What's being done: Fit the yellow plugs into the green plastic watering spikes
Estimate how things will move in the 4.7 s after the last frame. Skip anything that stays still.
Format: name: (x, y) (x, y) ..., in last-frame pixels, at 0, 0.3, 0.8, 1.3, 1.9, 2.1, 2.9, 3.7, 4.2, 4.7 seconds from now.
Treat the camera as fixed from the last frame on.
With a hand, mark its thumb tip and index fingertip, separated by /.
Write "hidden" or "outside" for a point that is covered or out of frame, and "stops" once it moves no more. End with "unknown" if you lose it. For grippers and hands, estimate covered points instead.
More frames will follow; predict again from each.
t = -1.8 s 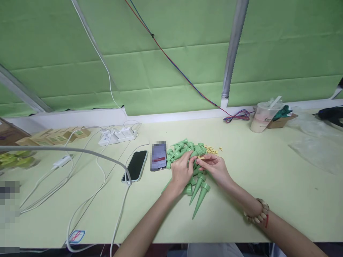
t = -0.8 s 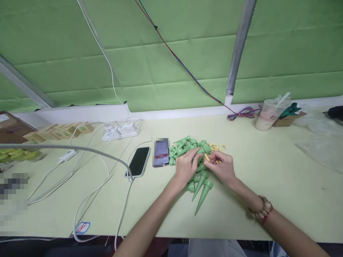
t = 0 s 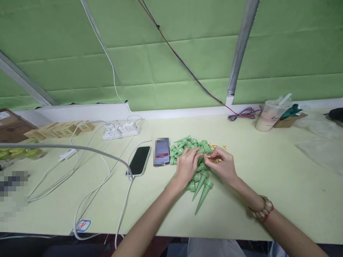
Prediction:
small yellow plug: (207, 156) (205, 153) (209, 155) (204, 153) (205, 153) (203, 153) (205, 155) (225, 141) hidden hidden
left hand: (199, 153)/(200, 150) (195, 151)/(197, 147) (201, 153)/(202, 151) (196, 150)/(200, 147) (198, 151)/(201, 150) (199, 151)/(202, 148) (189, 144)/(189, 143) (196, 151)/(195, 151) (210, 208)/(216, 202) unknown
right hand: (205, 157)/(212, 160) (206, 150)/(201, 155) (205, 155)/(211, 158) (205, 153)/(199, 154) (204, 156)/(205, 154) (202, 155)/(200, 156) (205, 156)/(208, 158) (228, 137)/(226, 147) (232, 134)/(227, 145) (260, 145)/(250, 149)

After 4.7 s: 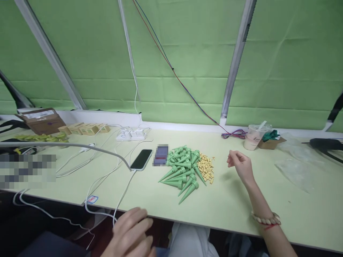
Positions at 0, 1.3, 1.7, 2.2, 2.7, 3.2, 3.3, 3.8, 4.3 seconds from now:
green plastic watering spike: (190, 191) (195, 180) (198, 167) (205, 150) (208, 153) (212, 154) (213, 154) (213, 155) (214, 160)
small yellow plug: hidden hidden hidden (215, 158) (223, 150) (226, 150) (226, 150) stops
right hand: (229, 152)/(227, 157) (209, 175)/(208, 172) (209, 172)/(208, 170) (216, 157)/(213, 158) (226, 149)/(220, 151) (228, 148)/(222, 151) (227, 150)/(223, 150) (227, 148)/(220, 149) (226, 148)/(219, 151)

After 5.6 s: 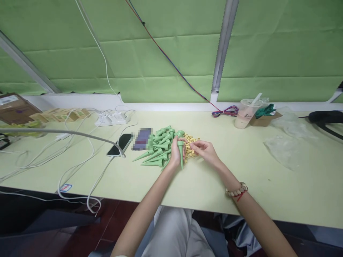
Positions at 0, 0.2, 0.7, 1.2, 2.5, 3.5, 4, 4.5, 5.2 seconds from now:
small yellow plug: (191, 144) (190, 146) (194, 144) (187, 148) (199, 145) (195, 140) (196, 141) (189, 146) (188, 150)
left hand: (178, 134)/(187, 143) (176, 136)/(187, 141) (179, 138)/(189, 142) (179, 139)/(191, 142) (175, 140)/(186, 141) (176, 139)/(187, 140) (178, 140)/(190, 141) unknown
right hand: (191, 145)/(189, 146) (190, 149)/(188, 145) (193, 142)/(190, 144) (189, 150)/(186, 149) (199, 144)/(202, 150) (196, 141)/(192, 140) (194, 142)/(196, 146) (190, 147)/(190, 145) (189, 151)/(193, 153)

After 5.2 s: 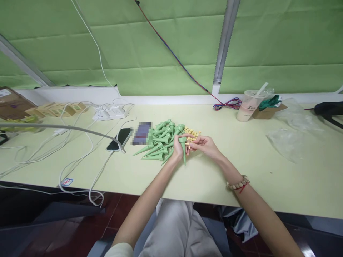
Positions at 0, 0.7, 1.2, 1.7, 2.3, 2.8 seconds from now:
right hand: (189, 145)/(194, 146) (186, 143)/(186, 147) (188, 145)/(189, 151) (185, 144)/(193, 151) (189, 147)/(188, 151) (188, 145)/(188, 153)

